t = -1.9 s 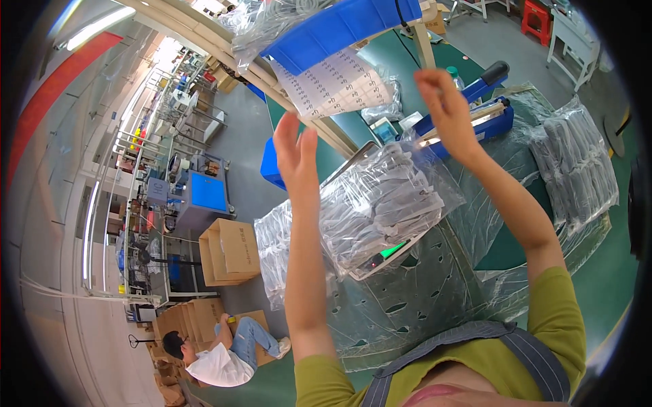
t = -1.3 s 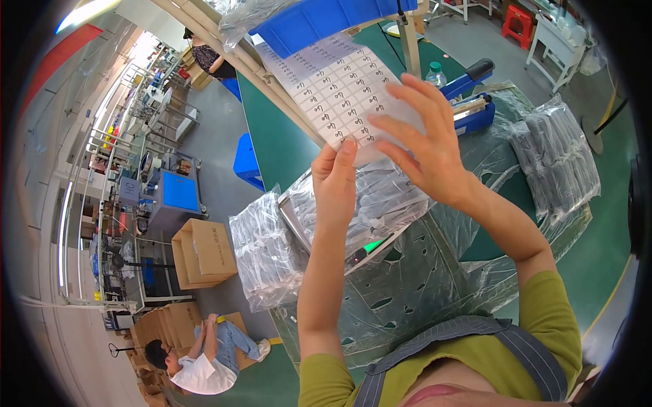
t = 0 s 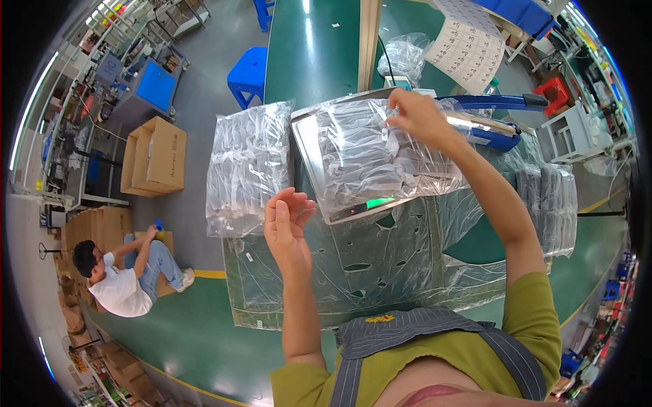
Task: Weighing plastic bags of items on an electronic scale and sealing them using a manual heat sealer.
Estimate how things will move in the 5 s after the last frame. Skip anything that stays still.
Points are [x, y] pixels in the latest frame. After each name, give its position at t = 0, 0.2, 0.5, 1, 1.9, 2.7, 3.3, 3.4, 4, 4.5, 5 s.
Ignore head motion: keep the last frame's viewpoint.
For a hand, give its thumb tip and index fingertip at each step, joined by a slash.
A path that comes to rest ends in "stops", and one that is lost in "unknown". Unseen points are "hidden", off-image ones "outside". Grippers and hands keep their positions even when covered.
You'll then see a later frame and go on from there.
clear plastic bag of grey items: [382, 155] [387, 151] [394, 146] [397, 130] [512, 230] [487, 215] [465, 170] [465, 171] [458, 175] [465, 170] [469, 173]
blue manual heat sealer: [484, 122] [484, 122] [484, 122] [484, 122] [484, 122] [484, 122] [465, 116] [465, 114] [468, 118] [465, 115] [471, 120]
left hand: [278, 202]/[288, 190] [278, 209]/[288, 197] [382, 162]/[377, 140] [396, 160]/[377, 129] [494, 204]/[501, 216] [463, 133]/[475, 149] [445, 100]/[440, 102] [442, 103]/[437, 106] [443, 106]/[435, 107] [454, 152]/[434, 139] [462, 153]/[446, 143]
right hand: [394, 115]/[398, 106] [450, 122]/[454, 115] [476, 156]/[463, 163] [463, 121]/[458, 133] [556, 246]/[558, 238] [524, 172]/[518, 182] [495, 117]/[491, 123] [492, 118]/[490, 124] [506, 114]/[506, 109] [506, 112]/[506, 107] [495, 158]/[492, 155]

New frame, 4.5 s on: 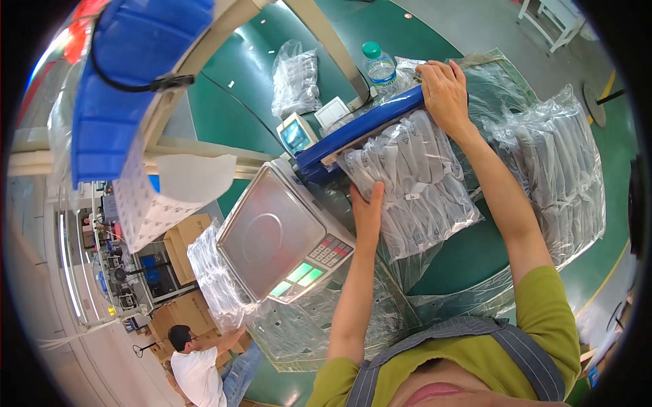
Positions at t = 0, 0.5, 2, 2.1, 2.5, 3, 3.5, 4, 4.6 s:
clear plastic bag of grey items: [413, 185] [418, 189] [312, 345] stops
clear plastic bag of grey items: [216, 277] [216, 277] [224, 303] [223, 315] [228, 356] [264, 246] [287, 240] stops
white sheet of sticker labels: [163, 198] [163, 198] [163, 198] [163, 198] [163, 198] [163, 198] [157, 198] [164, 247] [159, 257]
blue manual heat sealer: [369, 126] [383, 123] stops
left hand: [376, 184]/[354, 174] [385, 181]/[371, 169] [220, 339]/[227, 339] [222, 353]/[229, 353] [225, 350]/[228, 334] [211, 249]/[222, 241] [170, 221]/[164, 191] [201, 271]/[209, 245] [212, 276]/[214, 262]
right hand: [425, 76]/[421, 69] [443, 153]/[445, 140] [230, 319]/[230, 328] [231, 332]/[234, 337] [177, 388]/[200, 393] [289, 229]/[314, 234] [237, 205]/[221, 174] [230, 282]/[208, 278] [219, 282]/[205, 284]

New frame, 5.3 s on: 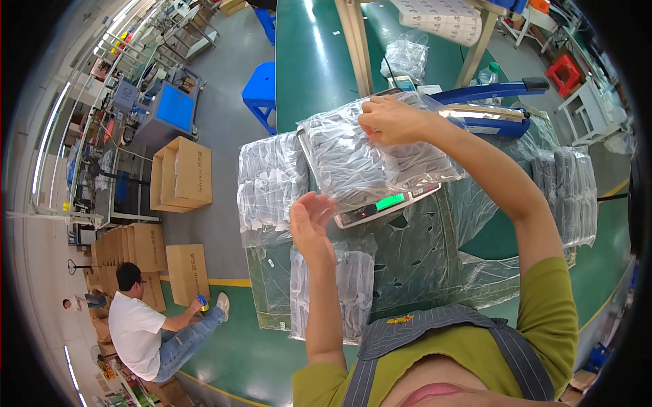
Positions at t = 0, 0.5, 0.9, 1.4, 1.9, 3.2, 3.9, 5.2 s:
clear plastic bag of grey items: [375, 155] [375, 155] [374, 142] [497, 209] [553, 217] [493, 159] [484, 168] [482, 214]
left hand: [295, 205]/[312, 194] [289, 228]/[305, 217] [318, 223]/[333, 217] [431, 123]/[424, 111] [511, 201]/[518, 209] [455, 84]/[451, 83] [453, 101]/[447, 101] [473, 214]/[451, 196]
right hand: [374, 135]/[372, 127] [474, 137]/[475, 134] [480, 141]/[475, 131] [577, 130]/[568, 114] [581, 220]/[582, 220] [509, 110]/[506, 116] [524, 99]/[522, 94] [519, 192]/[505, 188]

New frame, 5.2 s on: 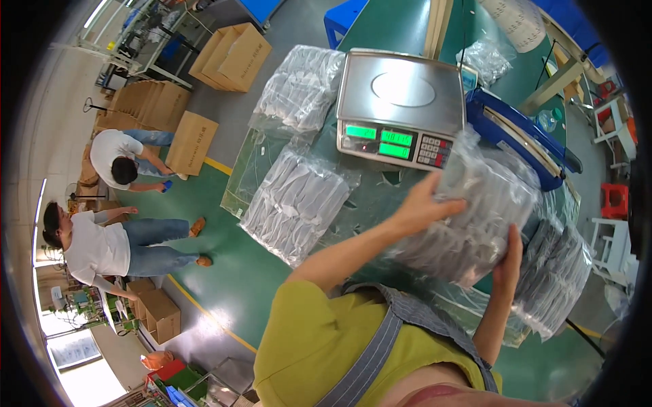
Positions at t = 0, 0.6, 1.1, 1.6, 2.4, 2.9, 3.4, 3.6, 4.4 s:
clear plastic bag of grey items: [471, 212] [303, 208] [303, 205] [296, 206] stops
clear plastic bag of grey items: [298, 90] [298, 90] [298, 90] [298, 90] [307, 22] [390, 85] [407, 101] stops
white sheet of sticker labels: [514, 20] [514, 20] [514, 20] [514, 20] [514, 20] [514, 20] [514, 20] [508, 13] [510, 39]
left hand: [463, 205]/[453, 180] [300, 178]/[295, 163] [272, 179]/[275, 179] [260, 120]/[257, 119] outside [451, 103]/[457, 98] [460, 27]/[444, 5] [485, 22]/[482, 15] [478, 70]/[491, 66]
right hand: [515, 229]/[505, 219] [355, 222]/[354, 223] [344, 225]/[346, 230] [355, 219]/[370, 216] [413, 238]/[413, 230] [453, 252]/[452, 243] [537, 134]/[541, 120] [547, 111]/[555, 94] [521, 90]/[529, 74]

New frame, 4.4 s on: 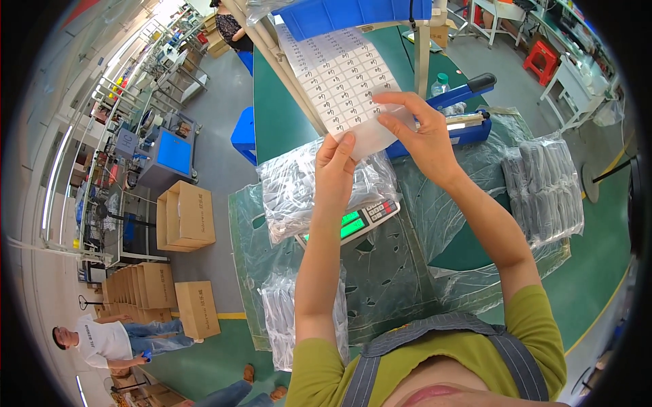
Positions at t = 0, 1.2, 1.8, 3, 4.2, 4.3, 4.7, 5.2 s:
clear plastic bag of grey items: [324, 186] [324, 186] [324, 186] [330, 174] [473, 220] [464, 218] [466, 209] [446, 178]
white sheet of sticker labels: [346, 90] [323, 66] stops
blue manual heat sealer: [453, 122] [453, 122] [453, 122] [453, 122] [453, 122] [453, 122] [453, 122] [428, 119]
left hand: [347, 135]/[354, 118] [254, 194]/[255, 181] [264, 260]/[266, 246] [282, 268]/[287, 256] [432, 203]/[446, 209] [435, 202]/[448, 210] [422, 145]/[434, 156] [411, 111]/[410, 113]
right hand: [385, 120]/[380, 99] [347, 179]/[344, 176] [311, 149]/[309, 139] [388, 160]/[384, 176] [523, 223]/[525, 195] [505, 222]/[504, 203] [497, 148]/[493, 165] [459, 114]/[456, 125]

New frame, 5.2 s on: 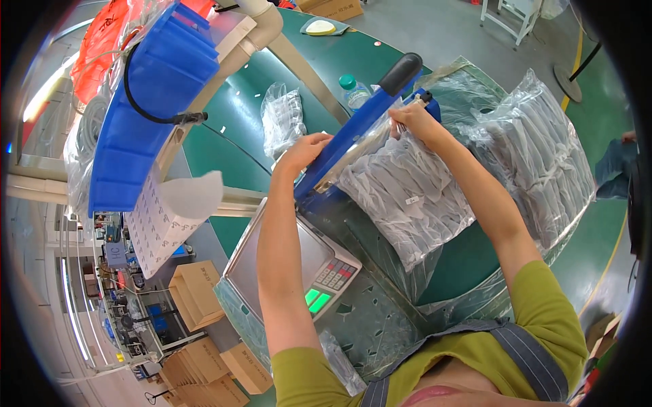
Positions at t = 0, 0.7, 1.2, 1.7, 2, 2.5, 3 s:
clear plastic bag of grey items: [405, 195] [401, 190] [407, 191] [408, 189] [411, 201] [326, 389] [312, 396]
blue manual heat sealer: [357, 132] [360, 135] [369, 133] [355, 143] stops
left hand: [329, 139]/[331, 138] [328, 147]/[328, 150] [337, 151]/[328, 144] [374, 192]/[361, 183] [384, 198]/[366, 189] [291, 392]/[282, 374] [277, 390]/[276, 383]
right hand: [390, 111]/[391, 127] [442, 73]/[443, 56] [399, 91]/[396, 85] [416, 101]/[411, 84] [433, 172]/[434, 163] [361, 379]/[357, 343] [323, 402]/[336, 379]

